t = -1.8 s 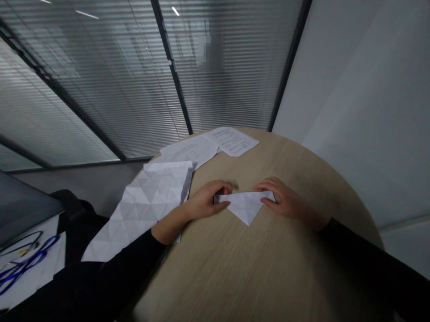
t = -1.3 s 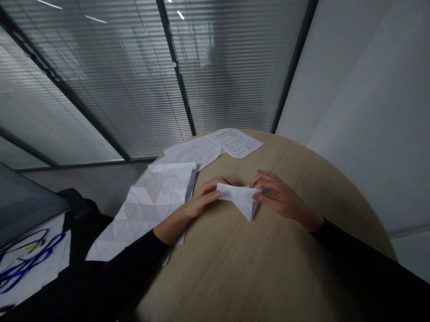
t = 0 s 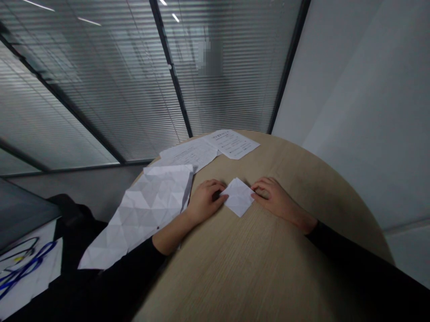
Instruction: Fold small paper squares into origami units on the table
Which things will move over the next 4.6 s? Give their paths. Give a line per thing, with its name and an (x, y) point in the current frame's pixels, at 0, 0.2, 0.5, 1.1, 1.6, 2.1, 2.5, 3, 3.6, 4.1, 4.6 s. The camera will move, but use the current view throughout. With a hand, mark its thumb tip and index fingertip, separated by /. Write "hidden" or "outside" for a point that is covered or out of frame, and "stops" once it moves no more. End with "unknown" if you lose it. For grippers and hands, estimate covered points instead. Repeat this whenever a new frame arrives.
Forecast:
left hand: (226, 196)/(226, 195) (224, 199)/(230, 198) (230, 204)/(230, 200) (231, 206)/(230, 182) (227, 195)/(228, 193) (233, 206)/(233, 206) (229, 196)/(231, 192) (233, 198)/(233, 196) (236, 197)/(228, 188) (225, 194)/(221, 196) (230, 195)/(230, 193)
right hand: (253, 194)/(251, 192) (255, 194)/(252, 197) (251, 199)/(248, 196) (248, 202)/(244, 182) (255, 193)/(250, 193) (249, 204)/(247, 205) (247, 194)/(243, 192) (241, 201)/(237, 194) (242, 191)/(240, 191) (242, 191)/(242, 190) (247, 195)/(242, 194)

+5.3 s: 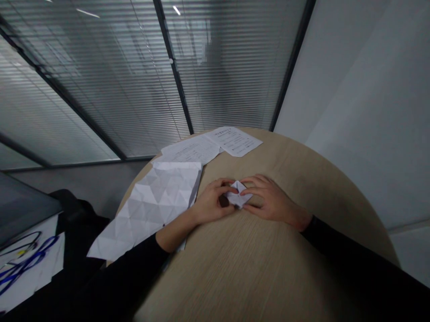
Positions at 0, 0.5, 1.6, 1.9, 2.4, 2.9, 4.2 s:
left hand: (234, 207)/(239, 195) (231, 195)/(231, 190) (239, 206)/(239, 193) (241, 207)/(239, 194) (235, 193)/(234, 196) (232, 196)/(236, 197) (241, 203)/(233, 202)
right hand: (243, 206)/(238, 198) (244, 192)/(248, 195) (246, 210)/(238, 193) (244, 208)/(239, 194) (247, 196)/(242, 194) (249, 195)/(242, 197) (244, 199)/(241, 197)

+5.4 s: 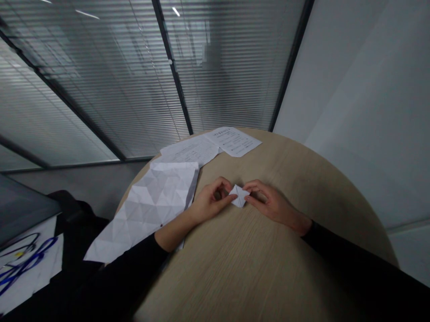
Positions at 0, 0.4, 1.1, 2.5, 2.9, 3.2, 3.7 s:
white folded origami paper: (239, 195) (238, 198) (243, 191) (285, 156) stops
white sheet with triangular creases: (147, 207) (147, 207) (147, 207) (147, 207) (147, 207) (147, 207) (160, 207)
left hand: (237, 196)/(232, 192) (242, 205)/(240, 197) (232, 187)/(232, 188) (238, 203)/(239, 193) (239, 206)/(240, 198) (201, 199)/(186, 192) (197, 188)/(192, 194)
right hand: (245, 197)/(242, 192) (244, 196)/(244, 197) (252, 185)/(252, 191) (289, 162)/(295, 157) (272, 180)/(268, 166) (267, 187)/(262, 173) (266, 185)/(263, 172)

